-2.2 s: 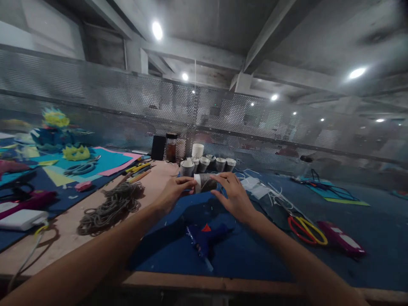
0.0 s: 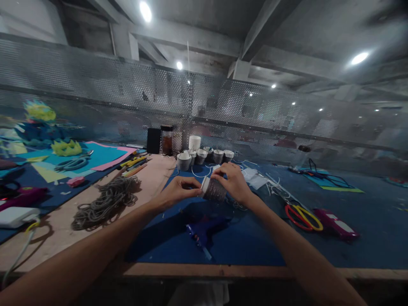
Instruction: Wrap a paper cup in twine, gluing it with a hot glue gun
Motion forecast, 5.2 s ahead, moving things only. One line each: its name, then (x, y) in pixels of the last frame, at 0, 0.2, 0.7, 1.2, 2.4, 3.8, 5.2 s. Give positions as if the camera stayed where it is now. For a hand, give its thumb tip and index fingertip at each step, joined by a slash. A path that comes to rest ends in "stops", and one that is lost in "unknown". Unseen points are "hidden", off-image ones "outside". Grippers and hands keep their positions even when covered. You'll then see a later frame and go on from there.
twine-wrapped paper cup: (214, 190) (214, 189) (215, 191) (214, 190) (201, 169) (203, 172) (202, 172)
blue hot glue gun: (202, 232) (202, 232) (202, 232) (202, 232) (202, 232) (223, 183) (221, 184)
left hand: (203, 192)/(204, 193) (202, 192)/(204, 193) (203, 193)/(204, 195) (202, 191)/(203, 192) (194, 175)/(195, 175) (199, 181)/(199, 182) (197, 179)/(198, 180)
right hand: (212, 174)/(213, 177) (214, 175)/(214, 177) (213, 174)/(214, 176) (215, 175)/(215, 178) (217, 201)/(207, 192) (216, 190)/(220, 191) (215, 192)/(219, 193)

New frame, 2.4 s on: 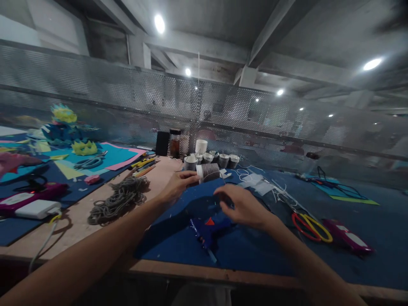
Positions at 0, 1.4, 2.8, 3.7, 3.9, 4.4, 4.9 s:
blue hot glue gun: (207, 233) (229, 187) (227, 187) (225, 187) stops
right hand: (223, 204)/(214, 195) (222, 193)/(226, 194) (221, 195)/(224, 197) (220, 197)/(224, 200) stops

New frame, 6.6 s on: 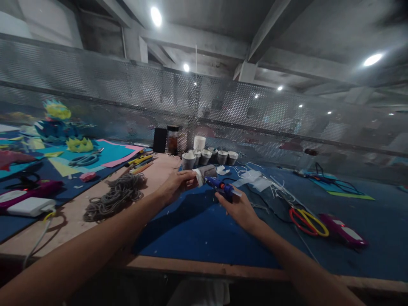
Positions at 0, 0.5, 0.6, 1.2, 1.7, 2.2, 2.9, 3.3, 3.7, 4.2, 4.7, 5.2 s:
twine-wrapped paper cup: (205, 174) (201, 170) (202, 170) (208, 176) (209, 180) (211, 182) (214, 184) (215, 187) (216, 187) (214, 180) (211, 178) (211, 173)
blue hot glue gun: (221, 186) (214, 210) (204, 223) (203, 227) stops
left hand: (197, 175)/(198, 175) (194, 172)/(194, 171) (194, 172)/(195, 172) (201, 177)/(201, 178) (202, 180)/(203, 181) (205, 184)/(205, 185) (205, 187)/(206, 186) (205, 189)/(207, 190) (205, 189)/(207, 190) (203, 182)/(204, 182) (200, 178)/(200, 179) (199, 179)/(200, 176)
right hand: (217, 194)/(222, 198) (217, 219)/(210, 204) (216, 227)/(205, 213) (218, 178)/(214, 168) (212, 174)/(210, 174) (210, 172)/(211, 173) (214, 172)/(214, 173) (212, 174)/(213, 175) (214, 175)/(214, 177) (215, 184)/(217, 172) (215, 188)/(217, 167) (221, 180)/(227, 160)

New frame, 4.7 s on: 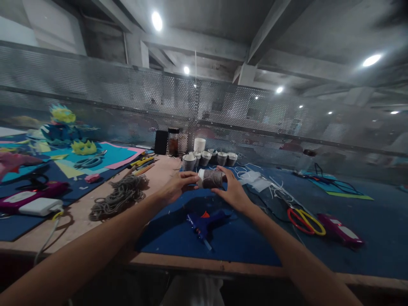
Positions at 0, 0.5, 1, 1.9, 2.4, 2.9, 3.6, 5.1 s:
twine-wrapped paper cup: (210, 178) (210, 173) (206, 171) (206, 173) stops
blue hot glue gun: (202, 226) (202, 226) (199, 223) (222, 177) (222, 182) (222, 182) (222, 182) (218, 185)
right hand: (214, 189)/(217, 168) (220, 181)/(226, 161) (214, 225)/(201, 214) (216, 185)/(218, 188) (218, 190)/(220, 192) (217, 189)/(221, 192) (217, 189)/(221, 192) (215, 194)/(220, 198)

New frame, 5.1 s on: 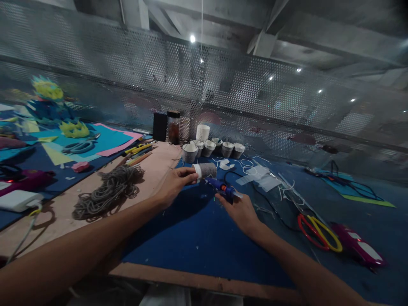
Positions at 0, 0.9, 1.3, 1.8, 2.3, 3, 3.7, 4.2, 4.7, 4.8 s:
twine-wrapped paper cup: (205, 172) (205, 169) (207, 172) (210, 177) (216, 185) (218, 190) (218, 189) (219, 189) (214, 178) (211, 177)
blue hot glue gun: (221, 187) (203, 227) stops
loose strand of grey twine: hidden hidden (219, 198) (228, 202) (237, 206) (238, 205) stops
left hand: (199, 175)/(201, 173) (198, 173)/(199, 170) (200, 176)/(202, 174) (203, 183)/(205, 180) (207, 189)/(208, 187) (207, 192)/(209, 191) (206, 191)/(208, 190) (206, 192)/(209, 191) (202, 180)/(205, 176) (200, 175)/(203, 175)
right hand: (217, 195)/(222, 198) (216, 191)/(218, 180) (214, 187)/(212, 188) (214, 172)/(208, 170) (214, 170)/(212, 170) (217, 172)/(218, 172) (219, 173)/(220, 174) (217, 172)/(218, 174) (214, 185)/(215, 166) (212, 187)/(211, 167)

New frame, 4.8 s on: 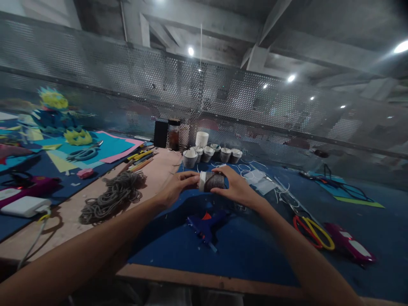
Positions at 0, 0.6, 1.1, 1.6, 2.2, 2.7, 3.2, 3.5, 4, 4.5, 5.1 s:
twine-wrapped paper cup: (212, 181) (208, 177) (201, 164) (199, 164) (203, 169) (203, 169) (208, 174) stops
blue hot glue gun: (205, 227) (205, 227) (205, 227) (205, 227) (205, 227) (211, 218) (229, 190) (228, 191) (227, 190) stops
loose strand of grey twine: (238, 206) (238, 206) (239, 198) (271, 191) (258, 199) stops
left hand: (201, 179)/(204, 179) (195, 175)/(197, 174) (187, 165)/(192, 159) (187, 166)/(191, 162) (194, 173)/(194, 172) (195, 174)/(196, 173) (204, 183)/(204, 184) (205, 184)/(206, 186) (205, 185)/(206, 187) (204, 184)/(205, 185) (202, 181)/(203, 182)
right hand: (212, 191)/(211, 172) (222, 183)/(216, 179) (258, 155)/(255, 159) (268, 157)/(260, 163) (227, 222)/(209, 211) (213, 222)/(208, 216) (222, 201)/(224, 200) (221, 199)/(225, 201) stops

